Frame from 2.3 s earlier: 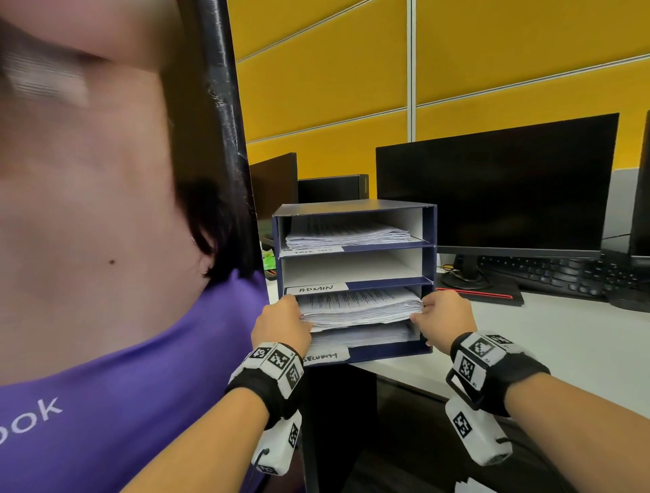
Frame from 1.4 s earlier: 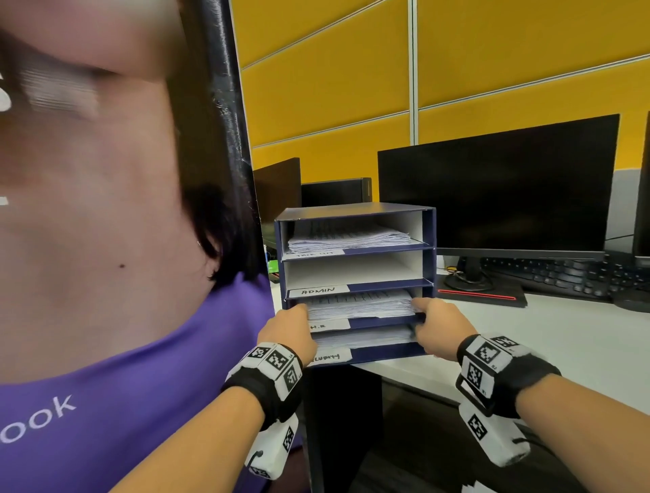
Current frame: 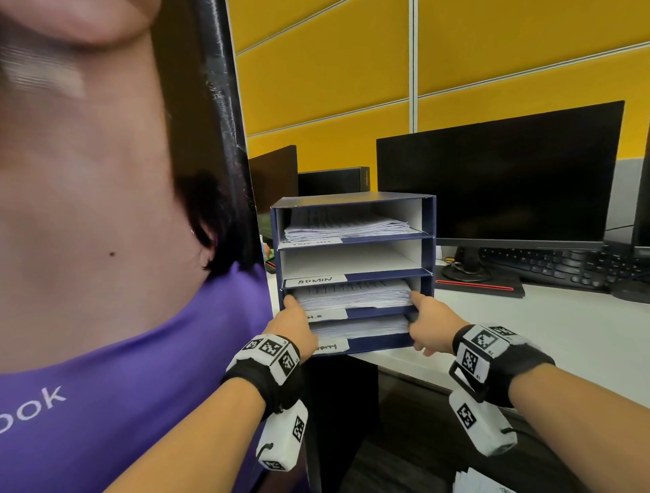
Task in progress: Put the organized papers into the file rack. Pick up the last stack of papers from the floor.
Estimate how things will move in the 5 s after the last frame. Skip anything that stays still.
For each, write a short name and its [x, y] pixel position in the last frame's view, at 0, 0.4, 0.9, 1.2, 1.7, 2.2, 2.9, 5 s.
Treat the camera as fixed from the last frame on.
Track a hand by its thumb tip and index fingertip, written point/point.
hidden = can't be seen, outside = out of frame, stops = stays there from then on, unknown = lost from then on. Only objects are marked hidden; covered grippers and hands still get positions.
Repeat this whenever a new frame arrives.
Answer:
stack of printed papers marked ADMIN: [479, 483] [479, 483] [479, 483] [479, 483] [479, 483] [479, 483] [479, 483] outside
left hand: [298, 335]/[292, 308] [292, 332]/[298, 304] [305, 358]/[317, 346] [344, 390]/[357, 382] [385, 430]/[396, 411] [412, 455]/[421, 447] [466, 472]/[469, 474] unknown
right hand: [415, 329]/[403, 309] [426, 333]/[408, 300] [473, 369]/[446, 351] [503, 412]/[480, 408] [534, 461]/[506, 445] outside/[512, 480] outside/[531, 489] outside

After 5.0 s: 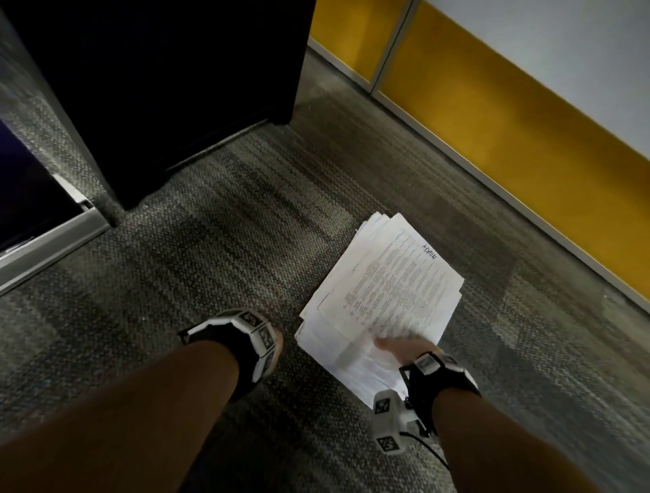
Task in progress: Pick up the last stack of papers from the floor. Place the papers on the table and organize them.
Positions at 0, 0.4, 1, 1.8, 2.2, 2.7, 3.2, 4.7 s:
stack of printed papers marked ADMIN: [381, 303] [369, 298] [344, 249] [200, 122] [169, 45] outside hidden hidden
right hand: [368, 339]/[402, 339] [364, 340]/[383, 338] [368, 303]/[377, 280] [302, 102]/[302, 64] [287, 28]/[304, 11] outside unknown

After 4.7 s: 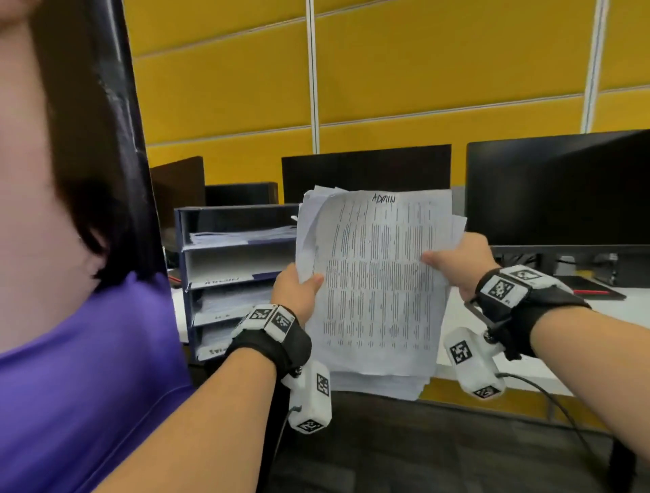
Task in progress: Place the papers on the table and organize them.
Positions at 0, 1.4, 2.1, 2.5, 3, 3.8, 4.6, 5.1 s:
stack of printed papers marked ADMIN: [376, 288] [415, 254] [412, 255] [410, 256] [427, 256] [492, 267] [440, 272] [442, 278]
printed sheet with red ADMIN heading: hidden hidden [383, 197] [378, 203] [368, 244] [385, 242] [381, 247] [377, 251]
left hand: [319, 272]/[318, 267] [380, 212]/[359, 196] [362, 189]/[364, 188] [353, 194]/[359, 194] [365, 200]/[362, 193] [357, 189]/[358, 199] [386, 199]/[387, 192] [384, 204]/[381, 206]
right hand: [422, 255]/[429, 236] [442, 219]/[452, 195] [437, 217]/[440, 203] [440, 217]/[439, 207] [463, 217]/[463, 206] [530, 216]/[531, 205] [472, 217]/[471, 205] [479, 220]/[480, 209]

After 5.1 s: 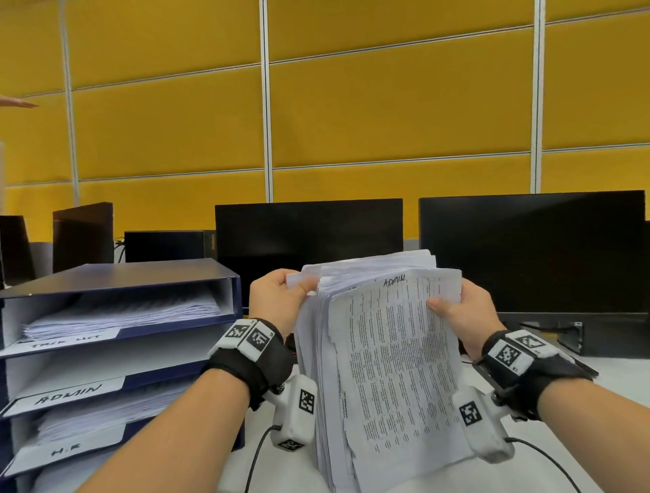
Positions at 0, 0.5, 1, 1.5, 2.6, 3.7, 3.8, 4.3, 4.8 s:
stack of printed papers marked ADMIN: [388, 371] [408, 365] [438, 355] [434, 330] [364, 351] [373, 353] [374, 354] [364, 347] [362, 348]
printed sheet with red ADMIN heading: [304, 341] [310, 340] [311, 344] [356, 368] hidden hidden hidden hidden hidden
left hand: [313, 278]/[309, 280] [296, 277]/[296, 278] [267, 266]/[267, 269] [307, 271]/[311, 270] [317, 271]/[285, 272] [330, 279]/[300, 262] [336, 281]/[313, 264] [310, 293]/[305, 295] [309, 311]/[304, 310]
right hand: [430, 297]/[431, 283] [453, 297]/[456, 284] [490, 300]/[491, 296] [433, 279]/[441, 267] [400, 298]/[417, 266] [409, 303]/[440, 240] [404, 303]/[425, 242] [405, 306]/[417, 270] [401, 330]/[411, 298]

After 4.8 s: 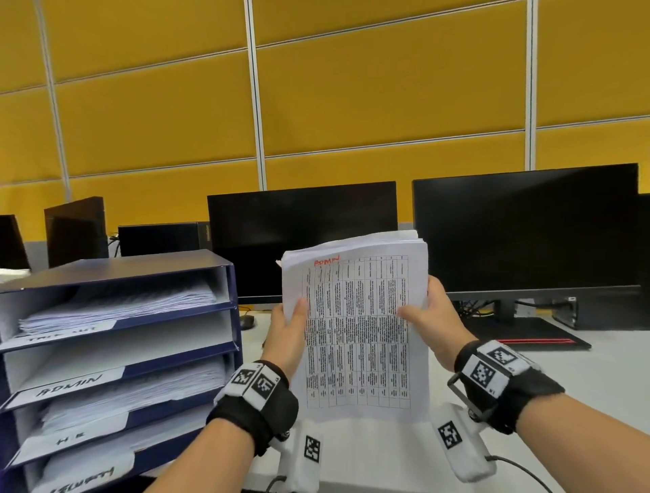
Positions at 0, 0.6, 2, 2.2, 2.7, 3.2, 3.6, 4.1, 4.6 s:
stack of printed papers marked ADMIN: [357, 329] [357, 328] [360, 335] [364, 331] [364, 330] [367, 321] [357, 322] [367, 350] [363, 353]
left hand: [304, 295]/[300, 295] [303, 299]/[303, 299] [302, 296]/[306, 295] [304, 300]/[304, 298] [313, 319]/[304, 311] [338, 258]/[328, 242] [294, 290]/[293, 280] [307, 318]/[298, 311] [308, 318]/[292, 309]
right hand: [396, 310]/[405, 278] [400, 309]/[406, 281] [399, 280]/[405, 262] [405, 275]/[408, 257] [405, 306]/[405, 282] [393, 277]/[376, 254] [434, 290]/[462, 257] [429, 309]/[435, 291] [426, 310]/[434, 291]

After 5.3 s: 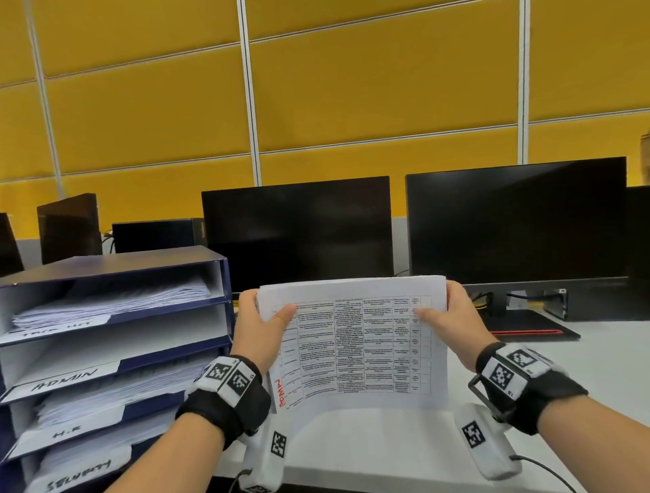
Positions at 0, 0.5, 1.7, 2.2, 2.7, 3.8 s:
stack of printed papers marked ADMIN: [353, 346] [355, 347] [355, 350] [348, 323] [350, 306] [342, 328]
left hand: [290, 304]/[271, 288] [281, 291]/[278, 279] [281, 295]/[282, 290] [280, 294]/[263, 277] [291, 237]/[282, 238] [283, 256]/[278, 261]
right hand: [415, 309]/[426, 284] [419, 294]/[411, 270] [380, 293]/[368, 264] [367, 268]/[362, 264] [402, 271]/[397, 263] [382, 273]/[391, 252]

